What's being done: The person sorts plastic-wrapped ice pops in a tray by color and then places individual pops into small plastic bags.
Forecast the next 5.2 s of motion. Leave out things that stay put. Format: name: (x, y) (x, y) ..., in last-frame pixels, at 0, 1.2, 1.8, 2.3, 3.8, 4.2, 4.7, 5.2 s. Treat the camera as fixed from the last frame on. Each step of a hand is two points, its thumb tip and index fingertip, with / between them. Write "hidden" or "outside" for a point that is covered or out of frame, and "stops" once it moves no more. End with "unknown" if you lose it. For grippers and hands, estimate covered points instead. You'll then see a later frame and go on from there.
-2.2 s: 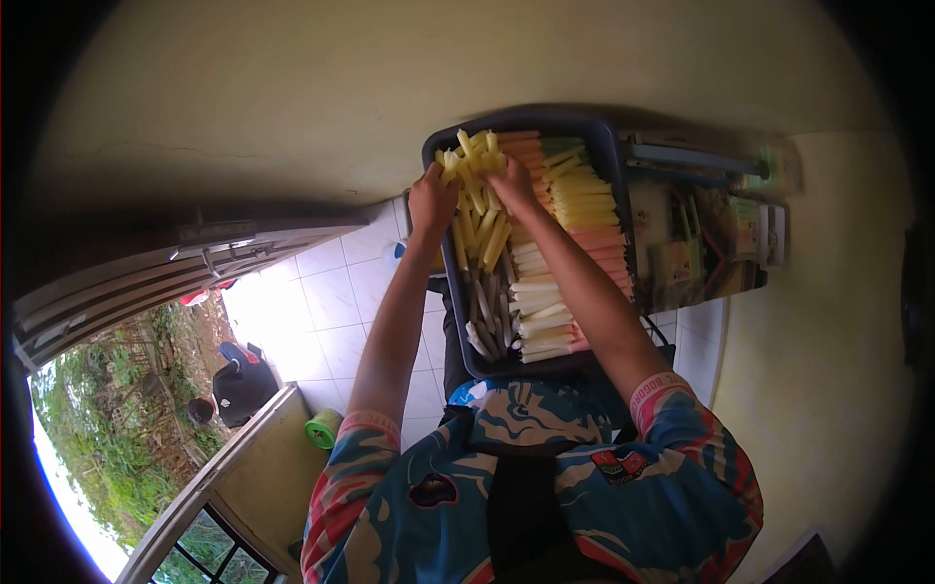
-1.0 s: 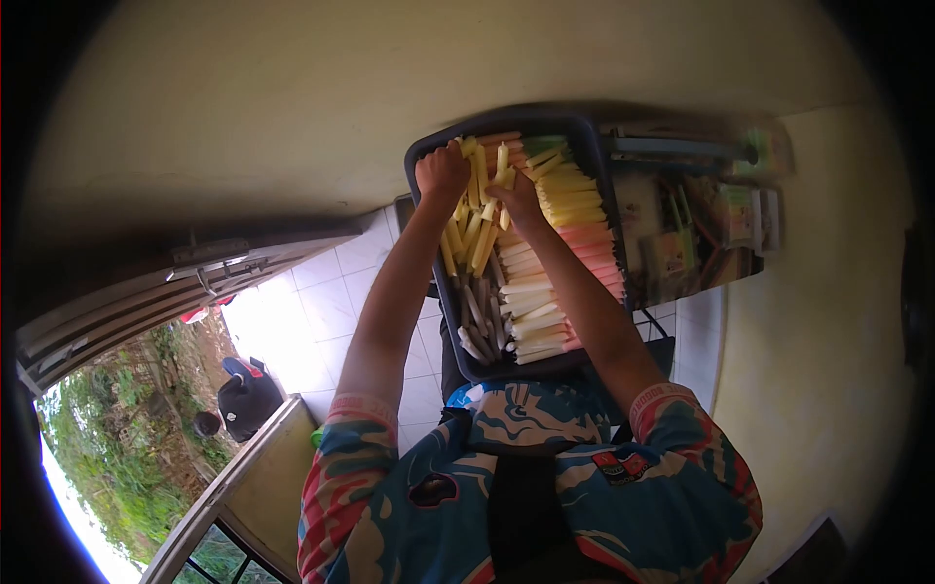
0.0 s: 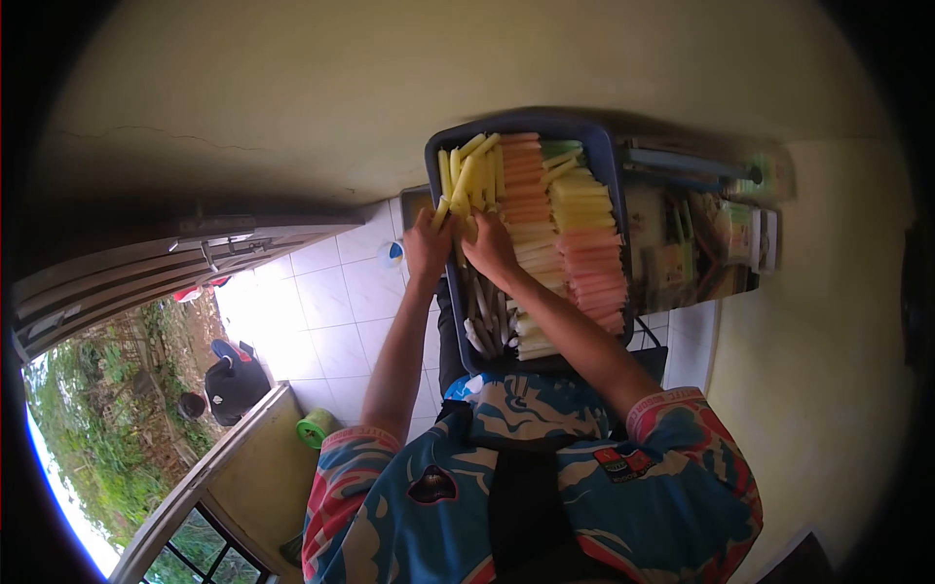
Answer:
yellow ice pop: (440, 216) (435, 220) (486, 227) (450, 229) (428, 165) (429, 164) (427, 167) (424, 252)
yellow ice pop: (466, 218) (464, 250) hidden hidden hidden hidden hidden hidden
yellow ice pop: hidden hidden hidden hidden (453, 152) (453, 150) (490, 151) (467, 262)
left hand: (454, 217)/(436, 222) (436, 220)/(442, 237) (498, 227)/(495, 236) (462, 228)/(460, 239) (439, 165)/(426, 163) (440, 165)/(430, 165) (436, 169)/(428, 170) (434, 250)/(433, 251)
right hand: (461, 227)/(471, 211) (472, 258)/(473, 249) (583, 172)/(567, 154) (568, 175)/(564, 161) (446, 171)/(449, 175) (444, 162)/(454, 171) (480, 162)/(487, 174) (458, 282)/(472, 278)

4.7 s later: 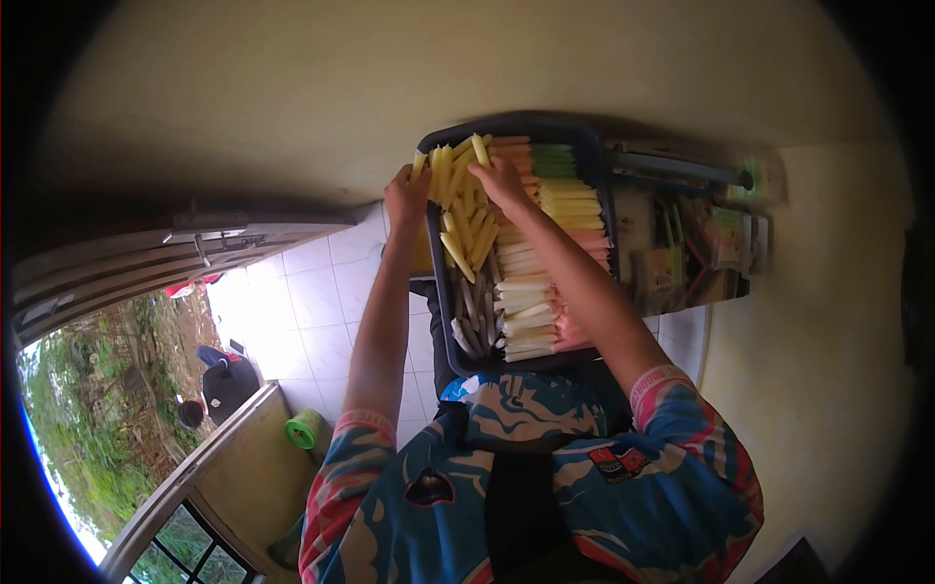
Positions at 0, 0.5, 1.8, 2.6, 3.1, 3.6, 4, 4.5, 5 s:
bundle of yellow ice pops: hidden hidden (570, 203) (563, 199) (563, 199) (563, 197) (566, 193) (582, 182) (657, 213)
yellow ice pop: (418, 166) (413, 251) (485, 233) (470, 231) (471, 231) (475, 232) (511, 193) (538, 194) (530, 185)
yellow ice pop: (481, 152) (455, 262) (551, 182) hidden hidden hidden hidden hidden hidden
left hand: (427, 169)/(420, 170) (423, 249)/(422, 250) (497, 237)/(486, 238) (480, 236)/(469, 242) (482, 237)/(471, 239) (484, 238)/(474, 237) (520, 204)/(517, 188) (539, 212)/(550, 199) (539, 199)/(545, 191)
right hand: (471, 162)/(477, 175) (446, 282)/(460, 278) (542, 195)/(552, 176) (561, 214)/(554, 178) (573, 224)/(548, 181) (571, 215)/(546, 178) (572, 212)/(549, 174) (577, 199)/(564, 159) (659, 221)/(643, 180)

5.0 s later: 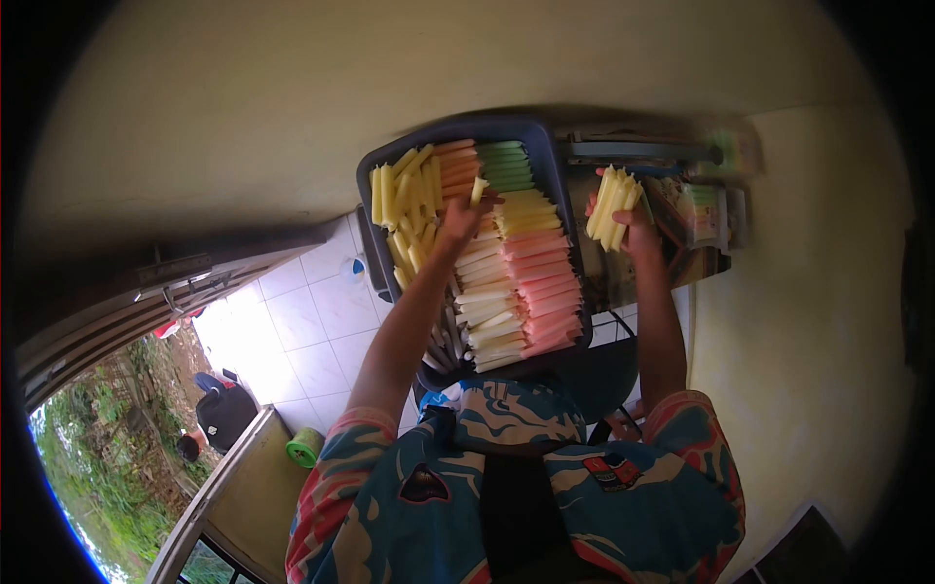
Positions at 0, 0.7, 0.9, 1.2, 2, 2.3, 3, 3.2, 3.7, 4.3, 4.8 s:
bundle of yellow ice pops: (614, 207) (557, 289) (581, 283) (586, 285) (587, 268) (580, 267) (518, 207) (463, 185) (424, 176) (391, 163) (518, 208)
yellow ice pop: (478, 191) (436, 221) (483, 180) (514, 186) hidden hidden hidden hidden hidden hidden hidden
left hand: (489, 204)/(494, 196) (448, 232)/(454, 228) (486, 196)/(491, 189) (502, 195)/(502, 191) (532, 216)/(523, 198) (523, 225)/(526, 201) (531, 230)/(527, 201) (540, 228)/(528, 195) (538, 230)/(519, 195) (537, 228)/(532, 202) (524, 223)/(523, 190)
right hand: (615, 217)/(596, 173) (560, 297)/(540, 268) (586, 291)/(564, 252) (589, 294)/(569, 259) (591, 276)/(572, 233) (583, 277)/(566, 235) (508, 213)/(497, 185) (443, 192)/(443, 165) (402, 178)/(411, 156) (390, 180)/(381, 139) (500, 211)/(500, 184)

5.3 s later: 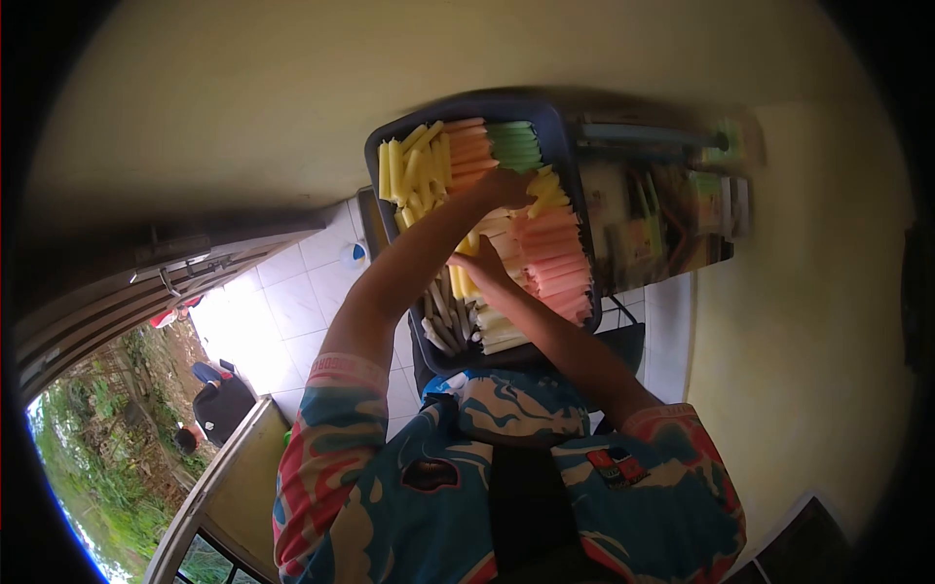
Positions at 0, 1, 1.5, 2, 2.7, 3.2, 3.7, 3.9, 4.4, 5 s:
bundle of yellow ice pops: (545, 191) (544, 190) (537, 188) (524, 190) stops
yellow ice pop: hidden hidden hidden hidden hidden (488, 171) (531, 252) stops
left hand: (533, 203)/(535, 172) (531, 204)/(536, 174) (522, 200)/(532, 177) (509, 194)/(513, 171) (507, 192)/(511, 179) (478, 181)/(485, 170) (522, 265)/(534, 243) (524, 267)/(537, 247) stops
right hand: (444, 254)/(457, 234) (472, 284)/(478, 263) (550, 175)/(534, 158) (536, 206)/(529, 184) (535, 207)/(524, 185) (538, 213)/(524, 193) (542, 217)/(523, 186) stops

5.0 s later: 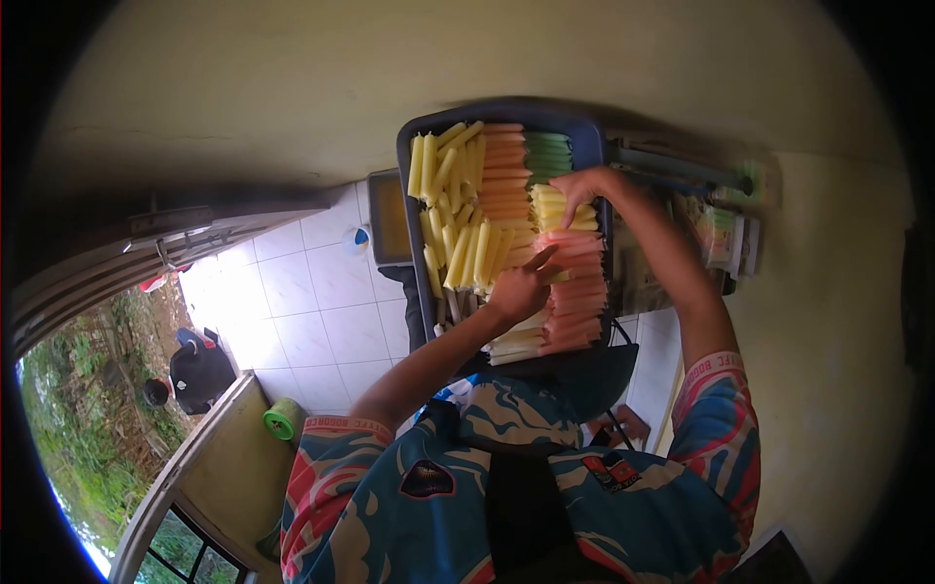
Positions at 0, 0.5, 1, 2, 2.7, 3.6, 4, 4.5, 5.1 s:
bundle of yellow ice pops: (557, 207) (555, 209) (559, 210) (562, 218) (556, 195) (555, 197) (555, 197) (553, 191) (524, 194)
yellow ice pop: (558, 276) (557, 275) (555, 275) (567, 279) (563, 273) (562, 272) (559, 266) (557, 242) (561, 245)
left hand: (544, 286)/(559, 272) (543, 284)/(558, 269) (544, 286)/(559, 269) (557, 287)/(567, 267) (557, 282)/(567, 262) (558, 283)/(564, 263) (557, 276)/(562, 256) (558, 252)/(555, 235) (561, 255)/(558, 234)
right hand: (567, 229)/(549, 193) (570, 231)/(548, 201) (572, 232)/(545, 195) (575, 237)/(556, 204) (560, 209)/(548, 172) (562, 217)/(543, 180) (562, 221)/(545, 194) (559, 210)/(541, 181) (533, 211)/(509, 180)

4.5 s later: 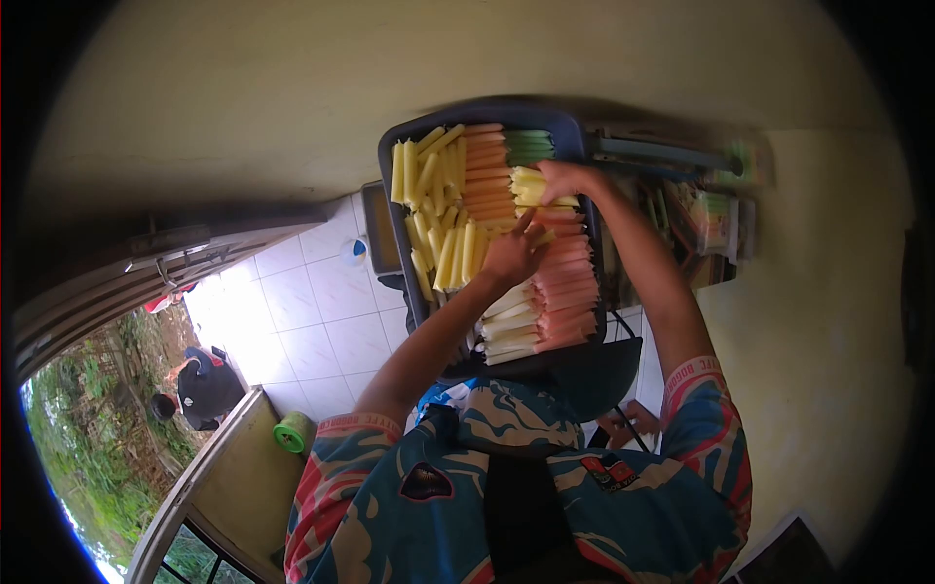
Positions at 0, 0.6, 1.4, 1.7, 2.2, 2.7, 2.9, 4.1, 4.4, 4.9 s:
bundle of yellow ice pops: (536, 187) (507, 192) (469, 207) (483, 202) (483, 202) (483, 202) (483, 202) hidden hidden hidden
yellow ice pop: (544, 238) (548, 240) hidden hidden (538, 237) (525, 198) (531, 190) hidden hidden hidden
left hand: (545, 248)/(542, 231) (549, 251)/(544, 229) (547, 249)/(540, 213) (545, 252)/(547, 223) (538, 247)/(543, 225) (528, 207)/(524, 190) (532, 201)/(531, 183) (531, 182)/(532, 166) (527, 185)/(531, 170) (536, 193)/(536, 176)
right hand: (544, 206)/(525, 178) (517, 209)/(493, 180) (479, 222)/(458, 189) (493, 212)/(486, 180) (551, 214)/(544, 207) (566, 214)/(553, 208) (561, 217)/(551, 202) (607, 203)/(605, 196) (611, 218)/(610, 213) (544, 210)/(551, 198)

